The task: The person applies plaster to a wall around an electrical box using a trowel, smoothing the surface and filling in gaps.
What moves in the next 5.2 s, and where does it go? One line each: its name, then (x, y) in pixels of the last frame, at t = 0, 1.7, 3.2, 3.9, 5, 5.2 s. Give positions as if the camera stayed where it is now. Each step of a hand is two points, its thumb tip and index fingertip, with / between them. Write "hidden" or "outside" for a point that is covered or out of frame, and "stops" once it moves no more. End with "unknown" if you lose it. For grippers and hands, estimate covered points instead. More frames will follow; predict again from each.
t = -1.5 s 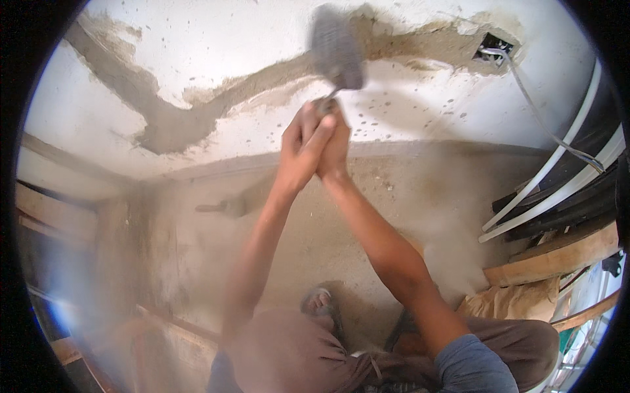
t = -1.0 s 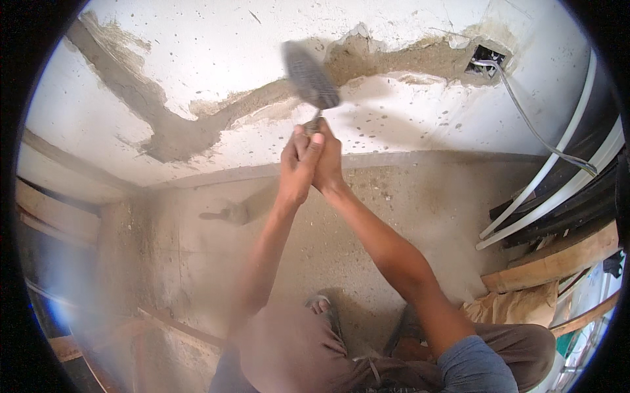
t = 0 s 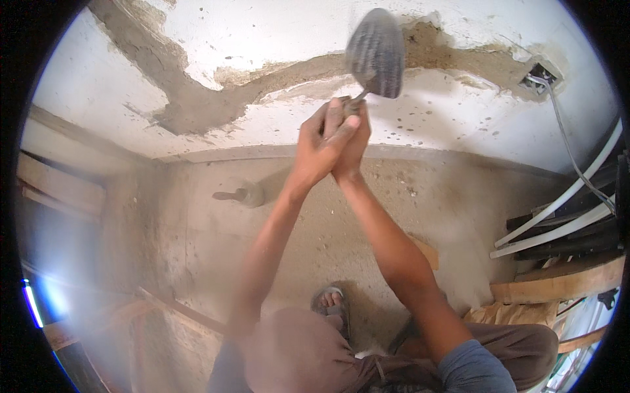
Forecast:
metal trowel with wooden handle: (372, 69) (365, 121) (309, 118) (302, 121) (270, 116) (307, 96)
left hand: (346, 120)/(338, 110) (334, 182)/(346, 163) (296, 172)/(313, 164) (288, 174)/(307, 171) (251, 185)/(268, 173) (226, 203)/(238, 192)
right hand: (323, 105)/(330, 114) (352, 165)/(339, 165) (298, 158)/(299, 162) (292, 161)/(296, 157) (273, 148)/(277, 160) (291, 143)/(285, 156)

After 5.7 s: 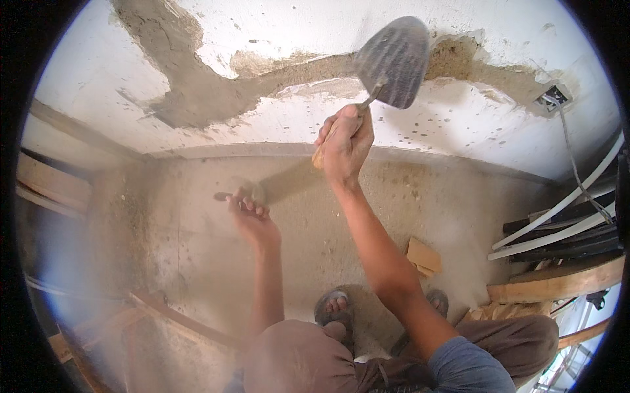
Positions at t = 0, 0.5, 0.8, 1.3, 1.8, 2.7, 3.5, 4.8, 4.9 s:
metal trowel with wooden handle: (388, 77) (304, 80) (326, 81) (338, 76) (296, 132) (312, 72) (278, 88) (304, 70) (269, 80)
left hand: (228, 197)/(241, 188) (215, 195)/(228, 185) (207, 198)/(218, 186) (210, 199)/(221, 185) (227, 190)/(235, 175) (216, 173)/(227, 155) (202, 190)/(212, 172) (273, 193)/(234, 199) (268, 185)/(229, 191)
right hand: (348, 106)/(336, 115) (284, 116)/(280, 119) (298, 109)/(293, 111) (292, 110)/(292, 111) (296, 167)/(304, 155) (289, 114)/(288, 125) (279, 125)/(283, 137) (270, 126)/(269, 136) (262, 120)/(267, 133)

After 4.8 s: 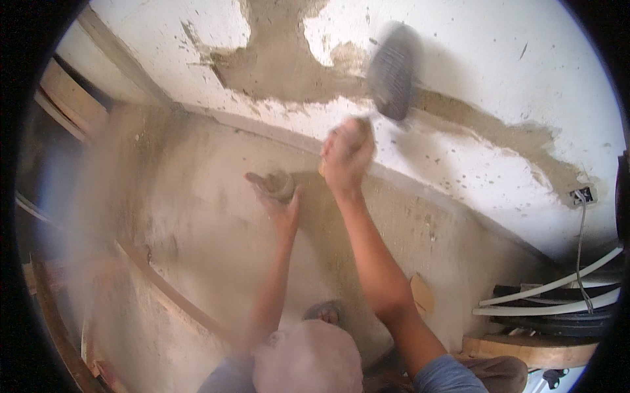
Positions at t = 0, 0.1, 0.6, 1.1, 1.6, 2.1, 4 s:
metal trowel with wooden handle: (390, 86) (348, 81) (328, 85) (364, 116) (405, 97) (372, 88) (465, 271)
small cup with a brush in it: (277, 186) (274, 182) (230, 187) stops
left hand: (297, 189)/(254, 182) (296, 180)/(252, 172) (248, 181)/(211, 190) (335, 173)/(349, 160) (262, 166)/(277, 150) (244, 171)/(255, 156) (427, 204)/(441, 180)
right hand: (337, 128)/(329, 136) (329, 118)/(326, 132) (327, 121)/(322, 138) (348, 153)/(343, 154) (363, 127)/(357, 131) (371, 125)/(363, 140) (475, 303)/(479, 291)

